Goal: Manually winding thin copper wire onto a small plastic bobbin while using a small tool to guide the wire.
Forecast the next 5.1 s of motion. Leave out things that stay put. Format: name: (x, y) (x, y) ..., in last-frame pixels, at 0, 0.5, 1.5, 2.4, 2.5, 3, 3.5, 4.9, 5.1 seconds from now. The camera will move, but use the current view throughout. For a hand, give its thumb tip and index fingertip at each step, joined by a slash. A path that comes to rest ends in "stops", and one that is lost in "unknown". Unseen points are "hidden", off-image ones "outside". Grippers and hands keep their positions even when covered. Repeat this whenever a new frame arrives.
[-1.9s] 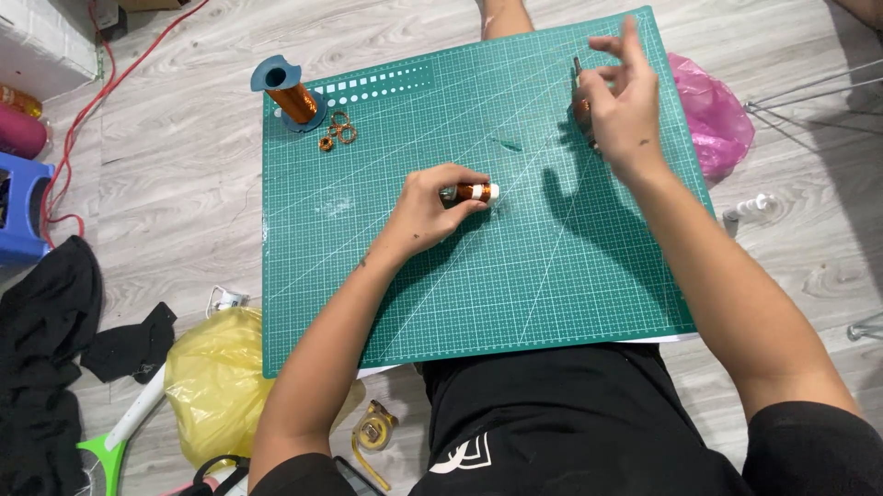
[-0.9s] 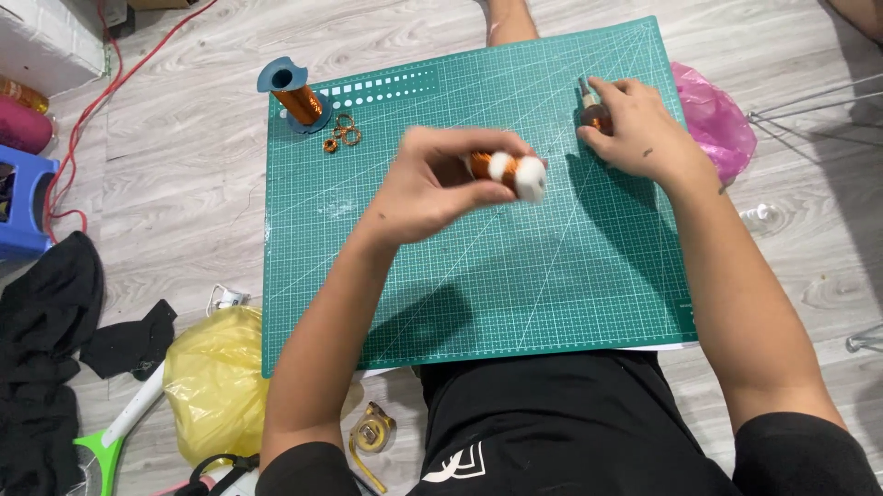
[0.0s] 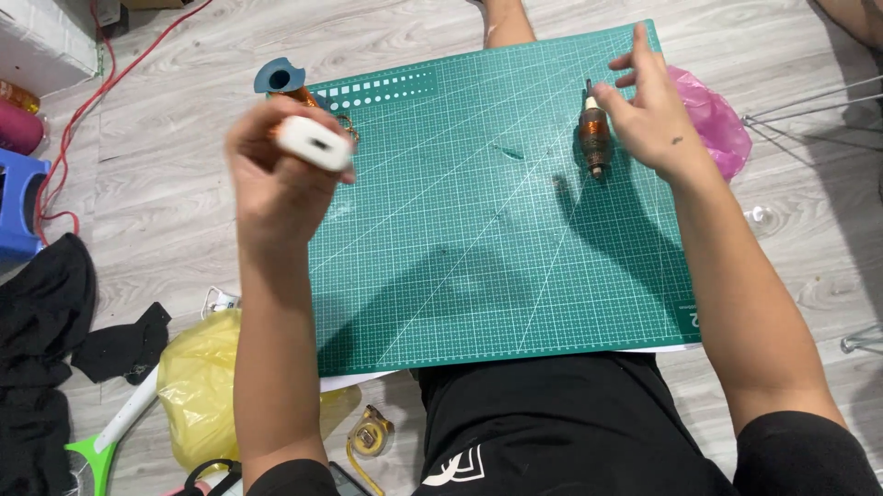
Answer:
white plastic bobbin wound with copper wire: (312, 142) (468, 201) (478, 217) (482, 199) (490, 212) (452, 166) (480, 198) (452, 164) (464, 181)
left hand: (305, 167)/(302, 114) (478, 219)/(486, 191) (480, 234)/(488, 206) (483, 211)/(489, 185) (486, 222)/(497, 199) (461, 181)/(458, 151) (480, 210)/(486, 183) (462, 177)/(455, 151) (468, 192)/(469, 167)
right hand: (600, 89)/(639, 25) (480, 205)/(470, 178) (501, 195)/(497, 193) (518, 164)/(507, 167) (519, 161)/(509, 164) (490, 225)/(479, 225) (514, 178)/(495, 179) (496, 220)/(485, 222) (508, 200)/(493, 203)

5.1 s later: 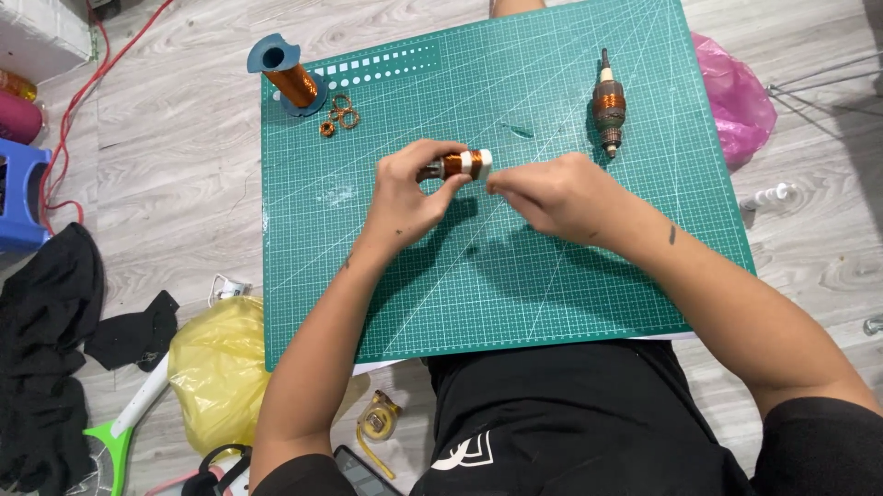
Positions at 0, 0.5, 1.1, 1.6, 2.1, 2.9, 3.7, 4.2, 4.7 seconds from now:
white plastic bobbin wound with copper wire: (462, 164) (477, 185) (492, 202) (487, 190) (454, 150) (470, 163) (446, 149) (461, 166) (491, 208)
left hand: (467, 176)/(466, 149) (475, 200)/(481, 173) (490, 217)/(497, 188) (486, 206)/(491, 174) (460, 165)/(455, 133) (474, 181)/(473, 149) (452, 169)/(450, 139) (468, 183)/(467, 151) (483, 216)/(498, 191)
right hand: (508, 183)/(493, 187) (533, 129)/(513, 138) (543, 116)/(524, 126) (520, 151)/(507, 162) (503, 190)/(496, 196) (514, 189)/(494, 194) (499, 208)/(483, 211) (509, 189)/(487, 189) (512, 161)/(500, 173)

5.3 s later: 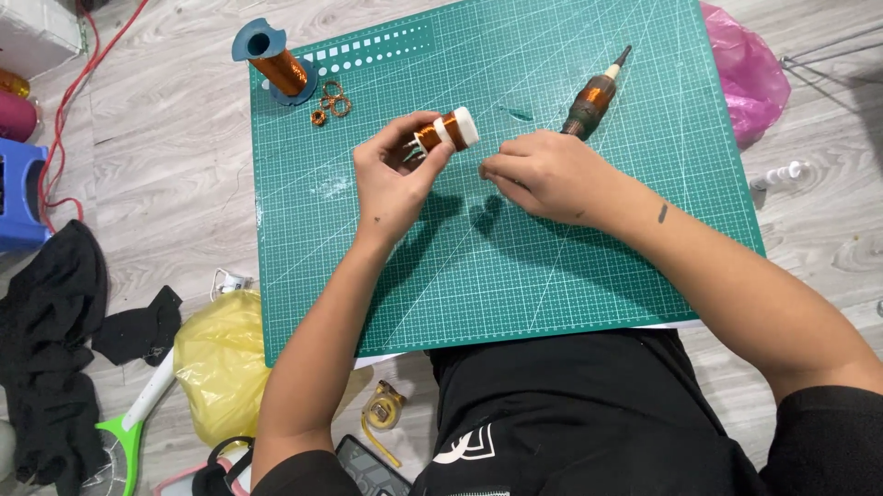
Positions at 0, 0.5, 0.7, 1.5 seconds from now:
white plastic bobbin wound with copper wire: (441, 132) (465, 163) (474, 173) (471, 174)
left hand: (451, 148)/(440, 117) (470, 177)/(472, 144) (478, 188)/(484, 153) (490, 193)/(484, 157)
right hand: (492, 173)/(492, 173) (503, 142)/(493, 140) (503, 141)/(492, 140) (501, 156)/(494, 154)

